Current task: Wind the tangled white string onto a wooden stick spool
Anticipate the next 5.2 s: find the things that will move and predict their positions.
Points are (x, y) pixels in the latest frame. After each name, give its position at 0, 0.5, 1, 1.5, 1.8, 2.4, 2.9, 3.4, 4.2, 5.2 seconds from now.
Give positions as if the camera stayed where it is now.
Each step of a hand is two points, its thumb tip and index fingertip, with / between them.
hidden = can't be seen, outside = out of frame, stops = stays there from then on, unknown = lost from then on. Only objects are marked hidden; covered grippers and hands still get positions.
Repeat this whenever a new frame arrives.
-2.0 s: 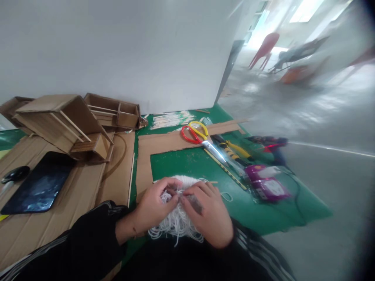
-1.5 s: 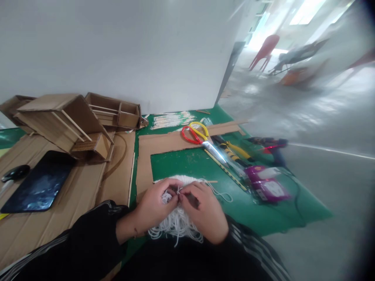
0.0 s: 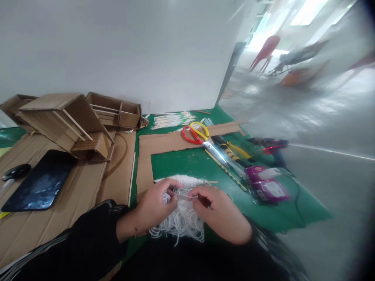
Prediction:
left hand: (173, 196)/(181, 186) (179, 195)/(184, 185) (175, 192)/(180, 183) (175, 190)/(181, 183) (175, 192)/(182, 182) (178, 189)/(180, 185) (173, 189)/(177, 188) (175, 191)/(177, 187) (178, 192)/(178, 192) (172, 194)/(177, 187)
right hand: (197, 198)/(190, 201) (186, 193)/(172, 189) (185, 193)/(183, 192) (184, 192)/(178, 191) (183, 192)/(178, 189) (184, 190)/(180, 191) (191, 189)/(188, 191) (184, 193)/(178, 188) (187, 191)/(182, 191) (212, 178)/(205, 178)

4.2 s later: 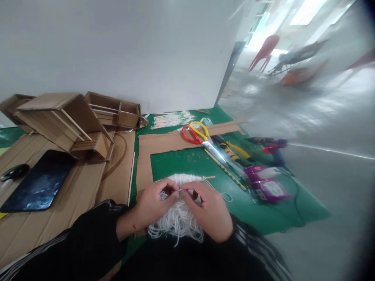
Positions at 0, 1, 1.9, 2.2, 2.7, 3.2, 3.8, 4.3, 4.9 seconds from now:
wooden stick spool wound with white string: (183, 178) (184, 178) (206, 179) (208, 179) (208, 179) (199, 182) (189, 174) (171, 168) (167, 168)
tangled bundle of white string: (176, 215) (182, 211) (184, 209) (183, 209) (188, 211) (189, 212) (188, 211) (182, 211) (177, 216)
left hand: (178, 191)/(178, 191) (172, 193)/(176, 186) (173, 190)/(175, 189) (173, 196)/(174, 193) (179, 210)/(186, 204) (181, 215)/(184, 214) (180, 200)/(179, 200) (172, 195)/(174, 193) (175, 193)/(173, 191)
right hand: (186, 191)/(182, 191) (212, 177)/(205, 177) (247, 194)/(236, 189) (248, 195)/(237, 192) (248, 195)/(236, 193) (241, 195)/(228, 192) (221, 194)/(212, 188) (199, 191)/(192, 189) (186, 195)/(185, 201)

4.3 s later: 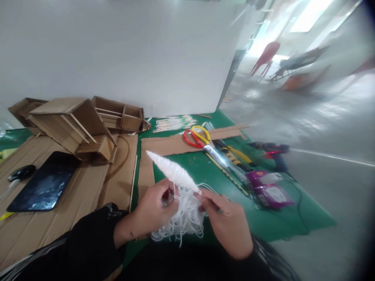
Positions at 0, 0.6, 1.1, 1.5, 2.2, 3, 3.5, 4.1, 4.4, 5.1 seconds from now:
wooden stick spool wound with white string: (173, 172) (169, 171) (168, 171) (173, 169) (170, 169) (169, 171) (172, 169) (173, 168) (186, 174) (215, 207)
tangled bundle of white string: (183, 215) (178, 220) (178, 223) (176, 219) (176, 220) (174, 219) (173, 218) (177, 219) (182, 216) (178, 213)
left hand: (174, 199)/(176, 197) (177, 197)/(175, 194) (182, 198)/(173, 196) (173, 192)/(175, 190) (180, 196)/(183, 195) (179, 192)/(175, 194) (176, 192)/(174, 188) (182, 198)/(177, 191) (181, 197)/(181, 193) (175, 195)/(176, 182)
right hand: (201, 195)/(194, 193) (188, 199)/(187, 205) (184, 195)/(184, 203) (188, 194)/(188, 203) (186, 195)/(185, 202) (187, 195)/(185, 202) (190, 194)/(188, 203) (192, 193)/(188, 201) (215, 197)/(209, 201) (252, 223)/(243, 218)

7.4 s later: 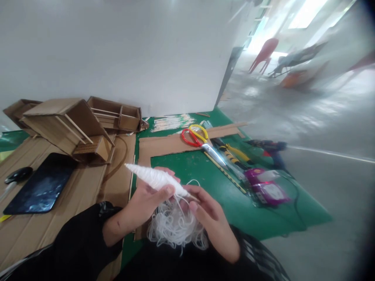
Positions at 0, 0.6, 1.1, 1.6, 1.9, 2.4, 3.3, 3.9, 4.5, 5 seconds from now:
wooden stick spool wound with white string: (158, 180) (140, 169) (151, 179) (176, 154) (168, 163) (171, 175) (165, 186) (158, 184) (161, 188) (169, 188)
tangled bundle of white string: (176, 224) (179, 214) (179, 216) (180, 214) (180, 214) (181, 214) (180, 218) (171, 220) (174, 219) (183, 219)
left hand: (173, 185)/(171, 174) (156, 170)/(151, 161) (168, 188)/(166, 168) (163, 175)/(174, 191) (168, 179)/(176, 197) (175, 189)/(176, 181) (182, 203)/(172, 177) (177, 191)/(173, 185) (180, 195)/(173, 189) (185, 208)/(180, 196)
right hand: (188, 200)/(182, 191) (215, 190)/(212, 183) (195, 186)/(186, 182) (210, 170)/(205, 166) (206, 178)/(200, 179) (210, 190)/(203, 199) (206, 198)/(203, 201) (179, 210)/(175, 201) (190, 217)/(187, 214) (206, 192)/(200, 189)

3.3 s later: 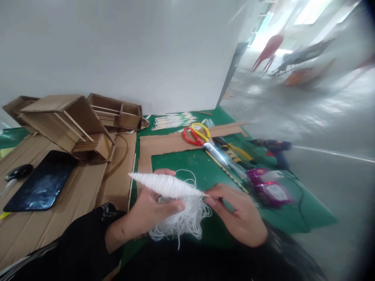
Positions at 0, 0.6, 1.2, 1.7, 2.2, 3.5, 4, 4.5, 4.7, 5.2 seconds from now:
wooden stick spool wound with white string: (166, 186) (159, 184) (162, 188) (170, 188) (194, 181) stops
tangled bundle of white string: (181, 218) (171, 220) (174, 219) (184, 219) (185, 206) (176, 209) (180, 210) (180, 215) stops
left hand: (183, 203)/(173, 176) (178, 191)/(174, 184) (181, 195)/(174, 188) (186, 208)/(181, 195) (177, 211)/(177, 212) (157, 186)/(156, 188) (176, 208)/(180, 202) (181, 206)/(179, 206) (179, 203)/(178, 204) (175, 199)/(174, 203)
right hand: (208, 198)/(205, 201) (180, 210)/(176, 200) (191, 218)/(188, 214) (207, 192)/(201, 189) (219, 205)/(218, 201) (203, 221)/(202, 222) (199, 217)/(196, 216) (196, 212)/(195, 213) (193, 209)/(193, 210) (188, 206)/(188, 209)

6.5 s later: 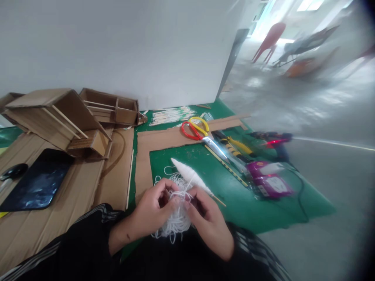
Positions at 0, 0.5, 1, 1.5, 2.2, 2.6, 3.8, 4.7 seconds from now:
left hand: (178, 197)/(176, 192) (177, 202)/(179, 199) (179, 202)/(180, 194) (179, 197)/(178, 198) (179, 196)/(179, 196) (178, 201)/(177, 201) (181, 202)/(176, 199) (174, 201)/(177, 203)
right hand: (186, 200)/(187, 205) (187, 197)/(188, 207) (186, 199)/(187, 208) (186, 198)/(187, 210) (185, 200)/(185, 198) (186, 198)/(186, 204) (184, 202)/(182, 203) (182, 209)/(183, 214)

